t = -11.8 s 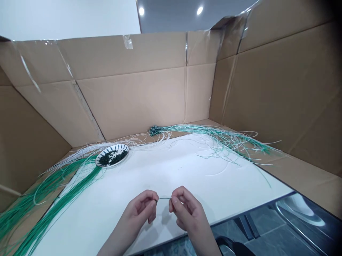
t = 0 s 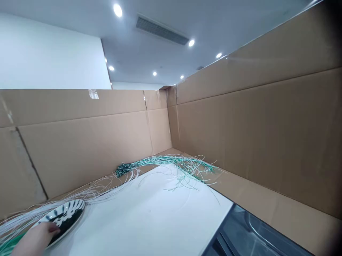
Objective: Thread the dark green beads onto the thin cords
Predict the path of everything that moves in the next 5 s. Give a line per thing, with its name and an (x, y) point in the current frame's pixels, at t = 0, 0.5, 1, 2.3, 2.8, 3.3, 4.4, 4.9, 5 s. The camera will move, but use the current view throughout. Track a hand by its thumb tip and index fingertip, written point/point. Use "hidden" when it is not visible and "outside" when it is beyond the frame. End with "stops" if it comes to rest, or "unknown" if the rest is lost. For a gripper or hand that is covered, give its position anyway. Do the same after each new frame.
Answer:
thin green cord with dark green beads: hidden hidden (121, 160) (105, 160) stops

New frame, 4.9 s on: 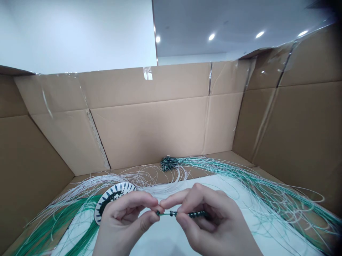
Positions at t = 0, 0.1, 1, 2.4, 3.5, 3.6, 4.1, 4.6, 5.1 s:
thin green cord with dark green beads: (181, 214) (181, 214) (180, 213) (181, 214) (179, 197) (179, 198) (176, 192) (157, 190) (164, 186)
left hand: (165, 210)/(155, 206) (167, 210)/(156, 206) (161, 208)/(156, 209) (165, 211)/(160, 209) (164, 195)/(165, 204) (164, 195)/(164, 206) (156, 185)/(158, 192) (141, 177)/(142, 184) (141, 182)/(144, 198)
right hand: (173, 218)/(186, 224) (173, 218)/(186, 224) (173, 215)/(175, 226) (173, 217)/(177, 226) (168, 201)/(164, 201) (168, 203)/(166, 203) (163, 193)/(165, 199) (171, 182)/(165, 184) (178, 180)/(181, 188)

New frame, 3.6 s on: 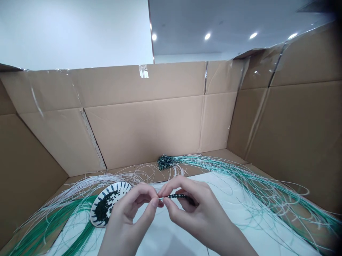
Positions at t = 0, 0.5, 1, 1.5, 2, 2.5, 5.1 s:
thin green cord with dark green beads: (174, 196) (172, 191) (153, 189) (160, 184) (164, 185) (166, 192) (162, 200)
left hand: (159, 193)/(159, 204) (152, 184)/(153, 191) (137, 176)/(138, 184) (137, 182)/(139, 197) (151, 191)/(149, 186) unknown
right hand: (163, 201)/(161, 202) (159, 192)/(161, 197) (167, 181)/(161, 183) (173, 178)/(177, 186) (175, 183)/(176, 184) (171, 194)/(169, 192) (178, 204)/(173, 201)

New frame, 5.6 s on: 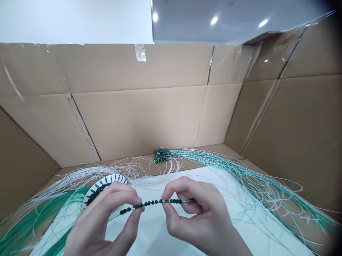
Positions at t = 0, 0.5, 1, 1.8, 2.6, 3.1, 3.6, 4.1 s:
thin green cord with dark green beads: (154, 203) (153, 203) (153, 205) (154, 206) (154, 204) (151, 186) (149, 185) (147, 184)
left hand: (131, 202)/(140, 205) (136, 206)/(144, 208) (136, 205)/(144, 209) (134, 208)/(143, 212) (135, 206)/(143, 212) (125, 202)/(125, 204) (107, 184)/(111, 193) (117, 189)/(120, 194)
right hand: (171, 200)/(164, 201) (171, 202)/(163, 204) (169, 204)/(163, 205) (167, 209)/(165, 208) (166, 203)/(163, 203) (157, 188)/(167, 185) stops

